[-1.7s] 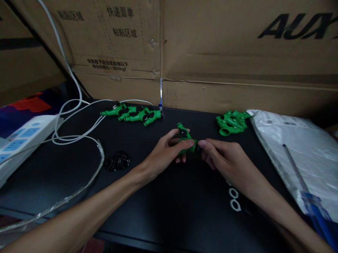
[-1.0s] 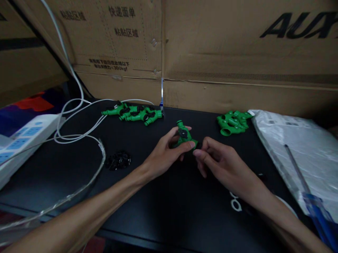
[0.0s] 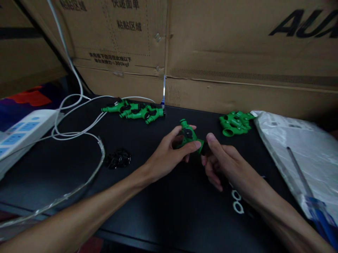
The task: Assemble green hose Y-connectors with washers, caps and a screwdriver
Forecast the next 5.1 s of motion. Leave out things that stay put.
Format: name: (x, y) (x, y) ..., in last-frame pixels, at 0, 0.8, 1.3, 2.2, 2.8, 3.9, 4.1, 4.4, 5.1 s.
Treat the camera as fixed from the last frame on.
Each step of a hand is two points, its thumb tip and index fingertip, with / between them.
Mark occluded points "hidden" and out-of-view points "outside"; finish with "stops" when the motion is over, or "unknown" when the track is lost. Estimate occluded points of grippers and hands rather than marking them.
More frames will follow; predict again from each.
green Y-connector with black knobs: (191, 137) (189, 137) (186, 147) (184, 149) (187, 154) (188, 154) (187, 155) (188, 155) (196, 145)
black threaded cap: (205, 148) (202, 143) (199, 148) (199, 148) (201, 150) (202, 151) (202, 153) (200, 153) (199, 153)
white ring washer: (238, 207) (238, 207) (238, 207) (238, 207) (238, 207) (233, 194) (214, 158) (202, 154) (199, 154)
left hand: (202, 143)/(198, 130) (199, 137)/(196, 132) (196, 136)/(192, 150) (197, 138)/(192, 151) (201, 136)/(203, 154) (202, 140)/(202, 152) (203, 141)/(202, 153) (204, 141)/(201, 154) (200, 137)/(202, 136)
right hand: (205, 134)/(204, 166) (197, 146)/(202, 151) (198, 155)/(195, 146) (197, 155)/(202, 150) (245, 214)/(234, 207) (243, 202)/(232, 199) (227, 170)/(217, 169) (209, 160)/(201, 160) (203, 154)/(194, 140)

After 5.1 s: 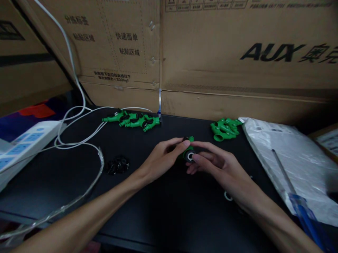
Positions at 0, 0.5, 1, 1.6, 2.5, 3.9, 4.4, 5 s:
green Y-connector with black knobs: (187, 149) (184, 151) (184, 152) (185, 152) (187, 157) (194, 153) (191, 152) (190, 154)
left hand: (190, 142)/(193, 141) (191, 158)/(188, 140) (189, 161)/(188, 142) (189, 160)/(189, 147) (192, 156)/(201, 148) (193, 165)/(201, 143) (195, 161)/(194, 138) (196, 163)/(194, 144)
right hand: (192, 156)/(186, 144) (191, 162)/(185, 153) (190, 162)/(185, 152) (190, 164)/(186, 156) (194, 165)/(186, 147) (196, 166)/(186, 152) (196, 167)/(187, 147) (195, 165)/(183, 153)

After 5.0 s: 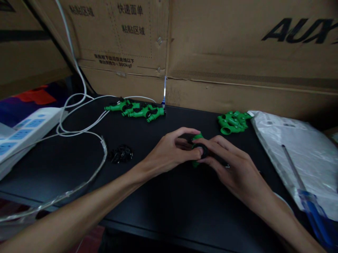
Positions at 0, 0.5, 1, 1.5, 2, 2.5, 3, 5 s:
green Y-connector with black knobs: (196, 145) (198, 141) (193, 145) (188, 148) (149, 133) (114, 125) (120, 123) (120, 123)
bare green Y-connector: hidden hidden hidden hidden hidden hidden (233, 120) (187, 192)
blue-handled screwdriver: (306, 193) (306, 193) (306, 193) (306, 193) (306, 193) (306, 193) (306, 193) (319, 200)
left hand: (204, 154)/(201, 135) (202, 144)/(205, 130) (187, 140)/(189, 129) (182, 133)/(191, 131) (156, 208)/(171, 199) (149, 200)/(166, 190) (128, 97)/(126, 94) (139, 164)/(149, 151)
right hand: (202, 157)/(190, 143) (201, 154)/(198, 139) (197, 155)/(199, 147) (197, 155)/(194, 150) (153, 137)/(160, 140) (121, 131)/(128, 128) (225, 129)/(222, 123) (309, 228)/(309, 226)

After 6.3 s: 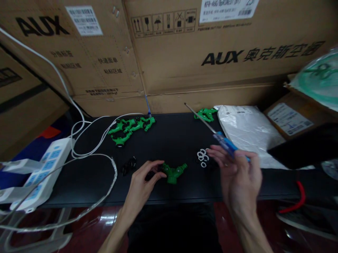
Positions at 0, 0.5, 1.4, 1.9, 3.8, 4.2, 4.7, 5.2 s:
blue-handled screwdriver: (219, 138) (178, 152) (174, 152) (173, 152) (258, 127) (230, 132) (212, 138) (201, 139)
small black valve knob: (160, 168) (167, 168) (167, 170) hidden (164, 171) stops
left hand: (163, 172)/(164, 164) (166, 171)/(170, 166) (165, 170)/(172, 169) (167, 172)/(173, 171) (163, 169)/(167, 169) (161, 170)/(166, 169) (162, 173)/(171, 173) (167, 175)/(172, 173)
right hand: (235, 150)/(238, 154) (189, 164)/(189, 164) (185, 163)/(184, 162) (184, 164)/(184, 162) unknown

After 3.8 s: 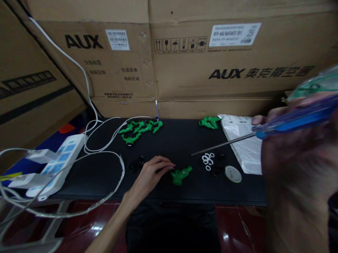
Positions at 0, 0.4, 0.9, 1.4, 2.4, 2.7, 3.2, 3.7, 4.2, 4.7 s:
blue-handled screwdriver: (260, 131) (237, 133) (220, 137) (207, 138) (184, 142) (193, 145) (198, 143) (181, 146) (176, 141) (173, 145)
left hand: (171, 167)/(175, 167) (169, 168)/(174, 167) (171, 171)/(178, 172) (175, 173)/(179, 172) stops
right hand: outside/(297, 106) (274, 96)/(256, 110) (248, 104)/(229, 120) (228, 108)/(212, 125) (196, 122)/(183, 129) (212, 119)/(204, 129) (229, 113)/(209, 124) (178, 124)/(192, 126) (177, 117)/(180, 116) (169, 117)/(173, 115)

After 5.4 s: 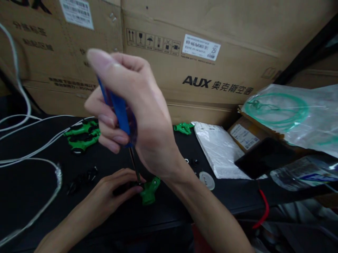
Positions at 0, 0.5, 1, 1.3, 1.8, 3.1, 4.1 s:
blue-handled screwdriver: (127, 135) (130, 134) (134, 134) (137, 133) (139, 134) (123, 138) (129, 143)

